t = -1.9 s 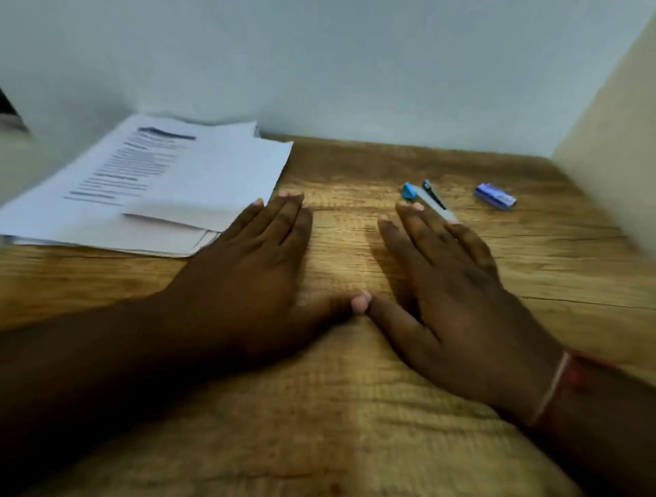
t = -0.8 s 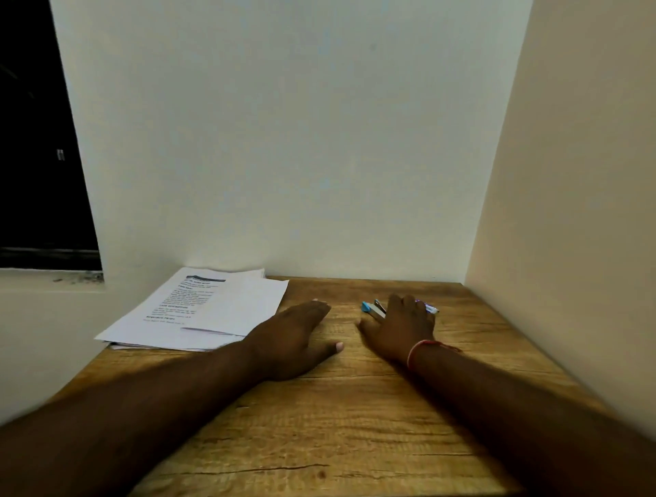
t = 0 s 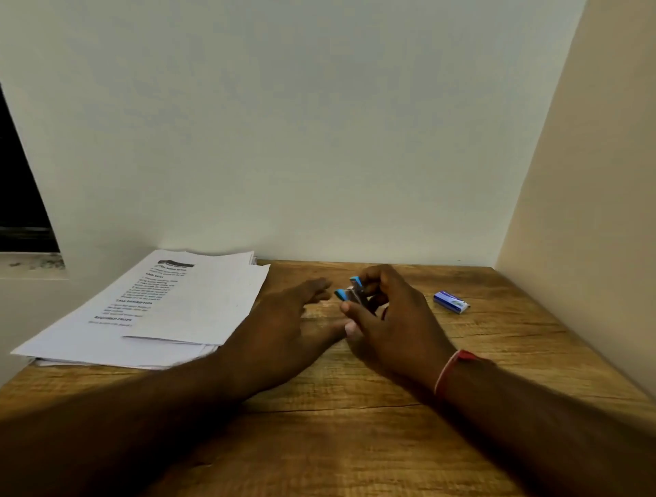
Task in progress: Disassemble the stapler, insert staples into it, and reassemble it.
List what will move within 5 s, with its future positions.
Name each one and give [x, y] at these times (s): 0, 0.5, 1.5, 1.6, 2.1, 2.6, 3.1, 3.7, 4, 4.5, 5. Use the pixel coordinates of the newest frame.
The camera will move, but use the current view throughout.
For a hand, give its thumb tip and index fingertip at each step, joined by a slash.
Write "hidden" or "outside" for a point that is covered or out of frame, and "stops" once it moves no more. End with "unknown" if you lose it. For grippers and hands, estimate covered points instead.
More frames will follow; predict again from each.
small metal stapler with blue tips: [356, 295] [340, 316] [333, 324] [332, 325] [344, 336] [343, 336] [344, 331] [353, 329] [353, 333] [352, 336] [358, 332]
left hand: [352, 325]/[333, 275] [333, 300]/[335, 291] [322, 288]/[320, 285] [322, 288]/[321, 283] [343, 305]/[346, 281] [345, 305]/[346, 289] [341, 301]/[339, 290] [324, 343]/[321, 326] [346, 352]/[344, 326] [348, 349]/[369, 296] [345, 348]/[361, 318]
right hand: [341, 305]/[356, 279] [342, 303]/[338, 284] [368, 323]/[373, 316] [368, 330]/[372, 322] [351, 305]/[348, 295] [343, 303]/[346, 303] [352, 300]/[350, 302] [385, 299]/[382, 299] [375, 304]/[371, 304] stops

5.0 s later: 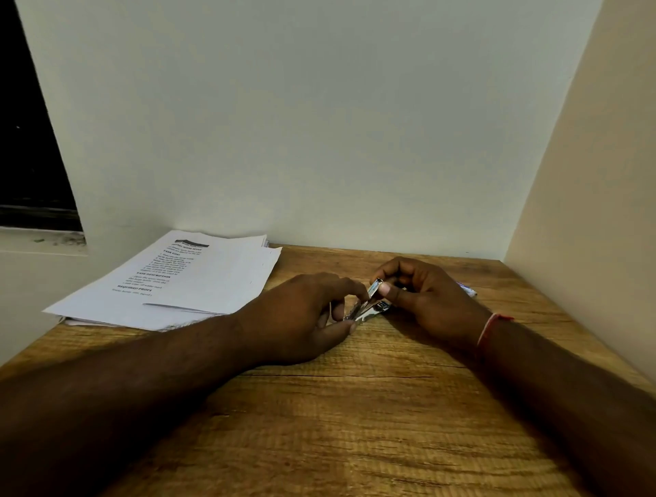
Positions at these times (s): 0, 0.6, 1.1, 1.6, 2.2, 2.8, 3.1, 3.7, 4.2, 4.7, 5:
small metal stapler with blue tips: [366, 305] [368, 307] [368, 308] [358, 313] [339, 319] [337, 321] [333, 320] [340, 317] [343, 307] [344, 305] [353, 302]
short strip of staples: hidden hidden hidden hidden hidden hidden hidden [365, 295] [359, 327] [359, 344] [359, 344]
left hand: [352, 323]/[370, 295] [354, 327]/[359, 294] [351, 326]/[346, 308] [352, 326]/[354, 310] [360, 327]/[361, 313] [359, 328]/[358, 311] [357, 324]/[357, 310] [346, 328]/[345, 302] [331, 306]/[331, 290] [316, 301]/[325, 283] [317, 299]/[325, 280]
right hand: [382, 287]/[377, 286] [382, 286]/[378, 285] [389, 290]/[384, 294] [369, 300]/[371, 303] [357, 309]/[374, 313] [358, 310]/[360, 312] [357, 305]/[364, 316] [368, 283]/[370, 291] [364, 312]/[366, 324] [362, 325]/[367, 333] [408, 276]/[419, 271]

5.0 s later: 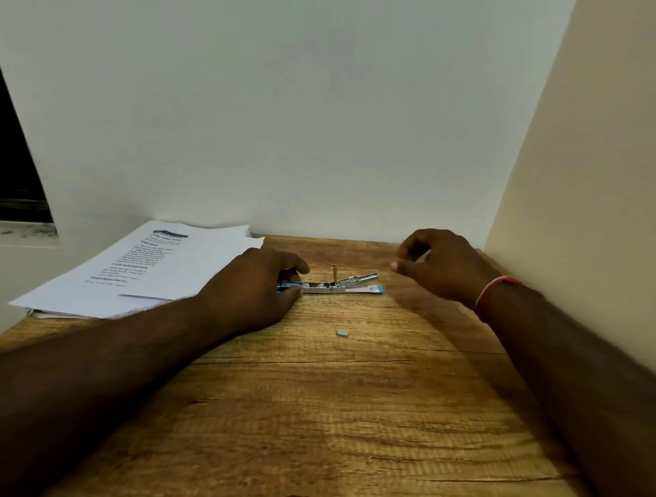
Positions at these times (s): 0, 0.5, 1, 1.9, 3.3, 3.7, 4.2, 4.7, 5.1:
blue staple box: [432, 273] [423, 269] [343, 284] [335, 285] [328, 311] stops
left hand: [299, 288]/[308, 269] [309, 284]/[309, 256] [323, 279]/[318, 288] [324, 304]/[321, 270] [316, 315]/[326, 300] stops
right hand: [391, 264]/[402, 259] [418, 274]/[421, 268] [345, 298]/[343, 276] [336, 299]/[336, 267] [355, 310]/[352, 308] [350, 308]/[348, 307] [352, 310]/[353, 311] [350, 309]/[345, 305] [347, 307]/[351, 303]

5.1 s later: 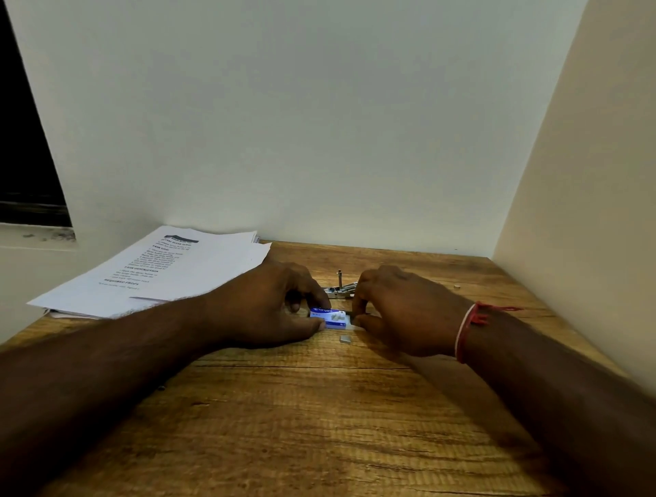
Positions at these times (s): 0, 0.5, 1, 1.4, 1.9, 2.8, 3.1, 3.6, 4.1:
short strip of staples: hidden hidden [340, 267] [358, 261] hidden hidden hidden hidden hidden
left hand: [321, 324]/[329, 308] [338, 262]/[343, 281] [328, 261]/[338, 274] [333, 276]/[329, 274] [340, 289]/[347, 268] [341, 295]/[348, 272] stops
right hand: [351, 315]/[355, 310] [349, 275]/[346, 265] [346, 270]/[341, 260] [364, 260]/[362, 258] [361, 286]/[356, 282] [369, 289]/[360, 284] [369, 286]/[362, 286] [372, 291]/[357, 285] [389, 292]/[369, 291]

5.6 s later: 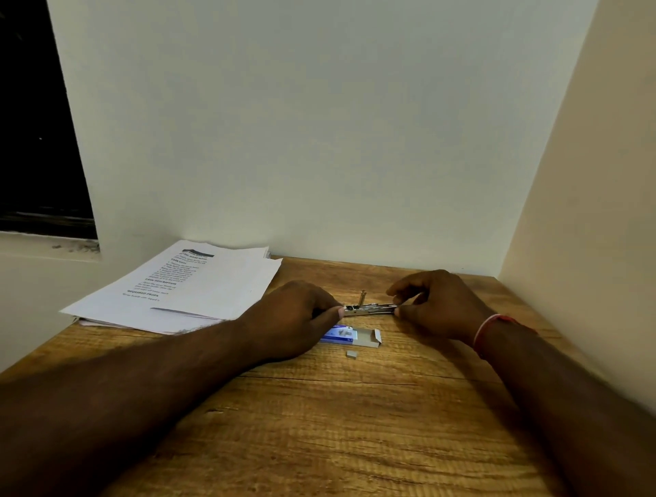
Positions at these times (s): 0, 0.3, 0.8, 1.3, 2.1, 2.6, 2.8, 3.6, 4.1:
small metal stapler with blue tips: [362, 309] [368, 309] [379, 310] [376, 311] [346, 304] [353, 301] stops
left hand: [345, 307]/[329, 332] [366, 301]/[367, 278] [374, 309]/[379, 305] [367, 307]/[373, 301] [309, 304]/[307, 300] [353, 291]/[347, 284] [357, 299]/[355, 288] [355, 293]/[357, 282] [357, 298]/[351, 290]
right hand: [394, 311]/[389, 295] [388, 311]/[385, 305] [385, 312]/[384, 308] [386, 312]/[383, 308] [382, 304]/[382, 298] [372, 290]/[370, 271] [370, 292]/[369, 268] [363, 296]/[362, 274] [361, 291]/[362, 269]

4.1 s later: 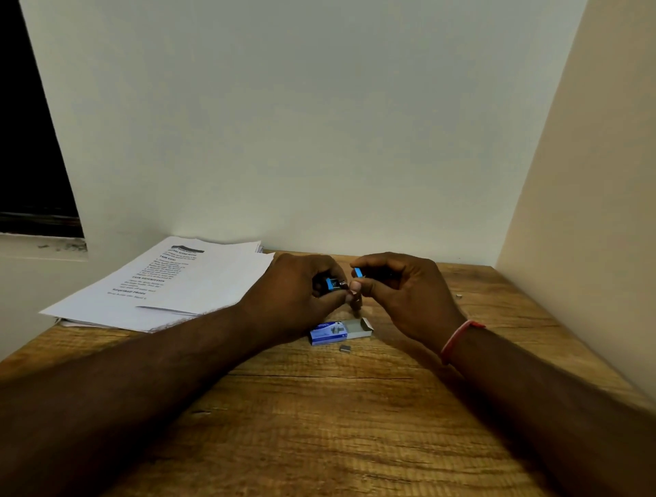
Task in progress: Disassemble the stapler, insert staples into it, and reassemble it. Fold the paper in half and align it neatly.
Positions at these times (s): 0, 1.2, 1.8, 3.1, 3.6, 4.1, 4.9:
small metal stapler with blue tips: [348, 291] [336, 296] stops
blue staple box: [336, 332] [336, 332] [336, 329] [345, 334] [349, 332] [434, 293] hidden
left hand: [349, 292]/[343, 284] [327, 298]/[308, 284] [324, 335]/[318, 314] [335, 341]/[331, 326] [334, 338]/[331, 325] [276, 255]/[252, 268] [234, 288]/[189, 277]
right hand: [353, 285]/[353, 262] [348, 351]/[342, 341] [357, 319]/[358, 317] [361, 324]/[356, 313] [358, 343]/[356, 327] [437, 301]/[448, 298] [366, 295]/[377, 279]

